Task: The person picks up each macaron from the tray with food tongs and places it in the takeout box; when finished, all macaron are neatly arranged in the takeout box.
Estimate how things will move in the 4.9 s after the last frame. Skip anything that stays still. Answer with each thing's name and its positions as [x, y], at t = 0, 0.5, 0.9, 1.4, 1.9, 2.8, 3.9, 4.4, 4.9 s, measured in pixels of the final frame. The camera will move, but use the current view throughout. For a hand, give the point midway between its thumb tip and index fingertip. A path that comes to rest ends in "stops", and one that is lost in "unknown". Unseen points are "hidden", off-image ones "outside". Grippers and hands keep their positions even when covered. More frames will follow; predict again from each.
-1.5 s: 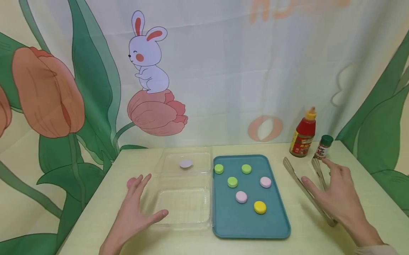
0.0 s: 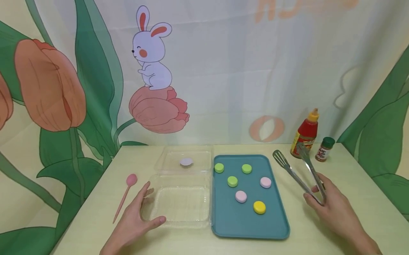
metal food tongs: [304, 176] [288, 190] [288, 194] [285, 196] [284, 194] [247, 176] [186, 187] [182, 191] [183, 189]
pink macaron: [265, 183] [265, 183] [265, 183] [265, 183] [265, 179] [231, 162] [171, 187] [168, 192] [169, 194]
right hand: [301, 179] [289, 192] [287, 198] [286, 203] [287, 201] [257, 182] [201, 189] [195, 193] [196, 192]

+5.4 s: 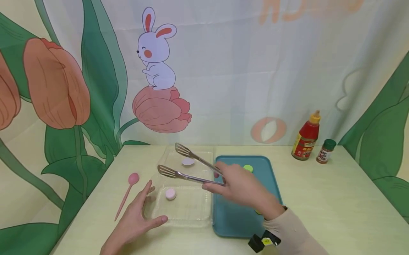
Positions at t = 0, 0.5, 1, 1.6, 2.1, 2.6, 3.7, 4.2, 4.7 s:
metal food tongs: [195, 170] [243, 154] [265, 178] [266, 202] [264, 205] [264, 205] [228, 187] [209, 191] [203, 191]
pink macaron: [242, 196] [242, 196] [242, 196] [242, 196] [242, 196] [243, 196] [206, 180] [190, 188] [185, 191]
right hand: [210, 179] [251, 169] [272, 189] [270, 207] [268, 212] [268, 212] [237, 193] [219, 193] [212, 194]

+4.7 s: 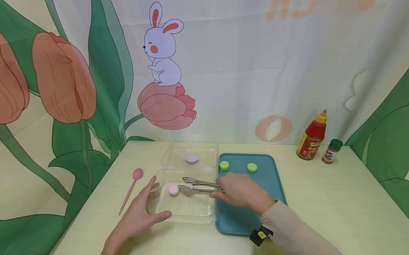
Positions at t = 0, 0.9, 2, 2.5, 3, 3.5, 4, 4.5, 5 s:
metal food tongs: [207, 188] [206, 186] [268, 167] [292, 200] [293, 217] [292, 218] [293, 215] [279, 192] [248, 185]
yellow macaron: [264, 206] [264, 206] [264, 206] [264, 206] [264, 206] [264, 205] [267, 199] [253, 178] [223, 175]
right hand: [216, 191] [216, 190] [275, 183] [296, 211] [294, 226] [293, 228] [295, 224] [286, 204] [256, 194]

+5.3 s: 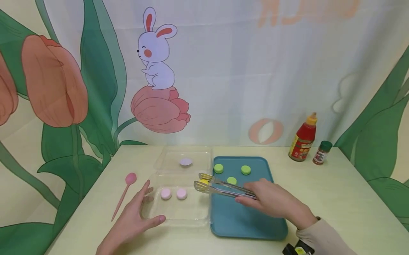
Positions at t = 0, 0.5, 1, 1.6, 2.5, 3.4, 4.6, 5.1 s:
metal food tongs: [226, 188] [216, 191] [212, 191] [211, 190] [233, 159] [264, 177] [263, 176] [253, 170]
yellow macaron: [204, 183] [196, 189] [195, 191] [195, 192] stops
green macaron: [245, 170] [245, 170] [245, 170] [245, 170] [245, 170] [245, 170] [246, 165] [234, 156]
right hand: [239, 195] [229, 195] [223, 194] [220, 193] [242, 169] [267, 181] [265, 184] [257, 180]

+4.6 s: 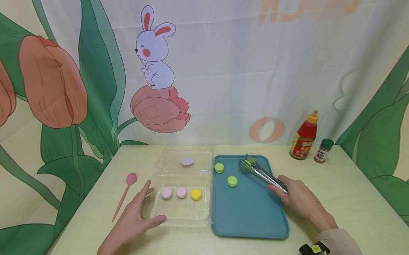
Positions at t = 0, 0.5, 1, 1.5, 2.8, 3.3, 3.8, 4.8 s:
metal food tongs: [264, 175] [254, 169] [218, 188] [191, 203] [189, 204] [220, 175] [247, 181] [251, 190]
green macaron: [247, 164] [234, 155] [195, 177] [169, 201] [165, 211] stops
right hand: [266, 183] [258, 179] [229, 195] [204, 204] [202, 206] [229, 186] [251, 188] [254, 197]

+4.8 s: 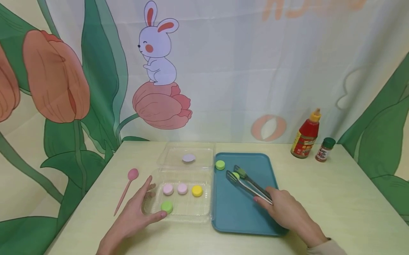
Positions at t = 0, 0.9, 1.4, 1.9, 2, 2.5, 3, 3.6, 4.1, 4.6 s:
metal food tongs: [252, 187] [250, 181] [218, 194] [204, 205] [203, 206] [197, 205] [198, 204] [199, 197] [239, 155] [250, 169]
green macaron: [235, 177] [233, 169] [197, 184] [186, 204] [185, 205] [182, 206] stops
right hand: [255, 194] [252, 190] [228, 200] [216, 209] [215, 209] [211, 209] [211, 208] [212, 201] [245, 168] [254, 176]

